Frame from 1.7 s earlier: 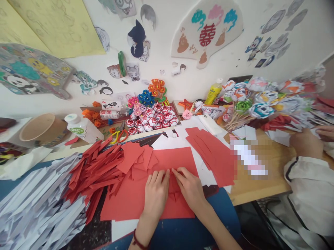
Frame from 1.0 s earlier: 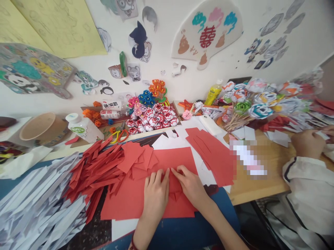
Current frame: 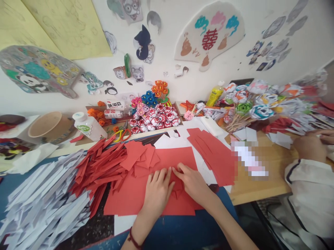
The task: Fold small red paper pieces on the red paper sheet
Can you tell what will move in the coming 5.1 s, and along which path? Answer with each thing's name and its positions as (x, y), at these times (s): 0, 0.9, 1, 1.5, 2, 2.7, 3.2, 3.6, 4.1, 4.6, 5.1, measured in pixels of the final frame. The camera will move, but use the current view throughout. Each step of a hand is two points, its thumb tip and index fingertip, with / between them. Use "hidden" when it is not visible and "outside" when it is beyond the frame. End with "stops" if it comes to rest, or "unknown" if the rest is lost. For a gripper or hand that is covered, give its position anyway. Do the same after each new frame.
small red paper piece: (176, 183) (175, 184) (175, 184) (175, 185) (176, 186) (173, 179) stops
left hand: (172, 181)/(172, 169) (168, 179)/(173, 169) (167, 179)/(173, 170) (163, 184)/(170, 173) (167, 174)/(168, 176) (162, 176)/(164, 176) (162, 177)/(165, 174) (162, 172)/(166, 170) (163, 171)/(169, 171) (162, 176)/(169, 172) (163, 178)/(169, 173)
right hand: (183, 175)/(172, 170) (187, 177)/(175, 171) (186, 176)/(173, 168) (185, 178)/(173, 170) (187, 180)/(174, 170) (182, 172)/(181, 172) (181, 177)/(178, 174) (178, 170)/(176, 170) (179, 170)/(176, 170) (180, 172)/(175, 173) (179, 174)/(176, 177)

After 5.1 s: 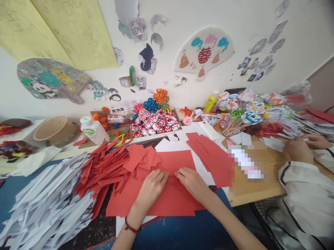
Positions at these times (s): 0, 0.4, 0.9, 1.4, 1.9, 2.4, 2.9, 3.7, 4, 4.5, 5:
left hand: (164, 179)/(169, 175) (163, 180)/(169, 174) (160, 183)/(171, 173) (159, 182)/(167, 172) (163, 182)/(165, 182) (162, 180)/(165, 181) (162, 179)/(162, 180) (153, 186)/(168, 179) (150, 188)/(165, 180) (165, 174)/(167, 172) (167, 174)/(167, 174)
right hand: (179, 176)/(177, 178) (182, 176)/(175, 175) (186, 181)/(173, 173) (183, 181)/(174, 171) (180, 181)/(178, 183) (179, 178)/(179, 180) (180, 177)/(181, 176) (181, 177)/(181, 175) (181, 176)/(181, 176) (181, 177)/(181, 175) (179, 174)/(179, 173)

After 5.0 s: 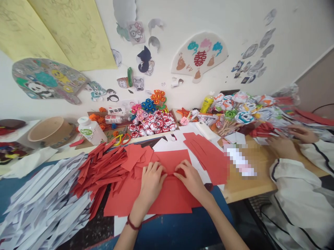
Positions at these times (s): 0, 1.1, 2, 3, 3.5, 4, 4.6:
small red paper piece: (170, 175) (170, 175) (170, 175) (170, 178) (171, 178) (164, 187) hidden
left hand: (165, 173)/(165, 173) (165, 177)/(167, 172) (165, 177)/(165, 174) (161, 183)/(167, 179) (165, 179)/(165, 180) (156, 189)/(156, 196) (130, 168)/(132, 162)
right hand: (177, 173)/(177, 172) (175, 176)/(175, 173) (176, 176)/(175, 175) (182, 179)/(174, 178) (180, 177)/(175, 179) (178, 182)/(173, 190) (171, 176)/(168, 180)

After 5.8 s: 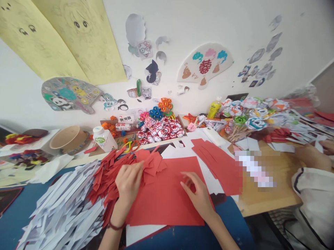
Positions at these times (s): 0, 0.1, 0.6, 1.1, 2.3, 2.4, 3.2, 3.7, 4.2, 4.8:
small red paper piece: (149, 157) (165, 165) (177, 186) (180, 181) (182, 183) (182, 183) (179, 183) (177, 183) (180, 183) (183, 179)
left hand: (141, 168)/(144, 163) (153, 180)/(158, 173) (166, 189)/(169, 191) (176, 197)/(182, 185) (176, 195)/(182, 182) (176, 195)/(182, 182) (172, 194)/(176, 182) (170, 196)/(176, 183) (170, 194)/(176, 183) (171, 185)/(175, 181)
right hand: (184, 182)/(181, 174) (185, 181)/(187, 166) (189, 186)/(187, 190) (187, 176)/(184, 178) (192, 196)/(183, 182) (192, 196)/(183, 183) (191, 195)/(184, 183) (187, 195)/(179, 183) (206, 198)/(195, 187) (199, 181)/(192, 173)

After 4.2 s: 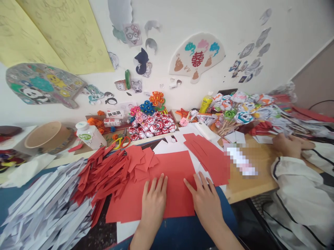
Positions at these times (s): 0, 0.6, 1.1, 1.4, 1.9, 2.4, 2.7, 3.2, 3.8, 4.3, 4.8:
small red paper piece: (172, 178) (175, 173) (176, 170) (174, 181) (175, 178) (171, 180) stops
left hand: (161, 189)/(167, 177) (163, 180)/(167, 176) (167, 177)/(169, 178) (171, 179)/(171, 188) (174, 185)/(175, 184) (163, 171)/(164, 174) (163, 167)/(164, 171) (163, 171)/(168, 167) stops
right hand: (196, 190)/(186, 180) (190, 175)/(183, 167) (185, 170)/(181, 163) (177, 177)/(170, 171) (175, 171)/(175, 175) (173, 167)/(173, 172) (174, 165)/(174, 166) (176, 168)/(170, 166) (175, 168)/(167, 164) stops

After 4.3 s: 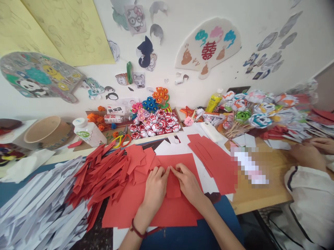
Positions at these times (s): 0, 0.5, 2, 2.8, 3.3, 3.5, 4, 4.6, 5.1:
small red paper piece: (173, 183) (173, 183) (174, 184) (173, 184) (172, 188) (171, 182) (172, 192) stops
left hand: (165, 176)/(170, 168) (164, 177)/(170, 170) (161, 179)/(168, 169) (164, 175)/(167, 171) (170, 175)/(172, 178) (162, 176)/(163, 172) (162, 181)/(158, 187) (165, 180)/(168, 183) (165, 183)/(170, 175)
right hand: (179, 173)/(168, 167) (178, 172)/(168, 170) (188, 178)/(171, 168) (191, 184)/(176, 173) (177, 178)/(176, 178) (180, 176)/(179, 180) (182, 193)/(180, 194) (178, 178)/(176, 180) (180, 180)/(172, 173)

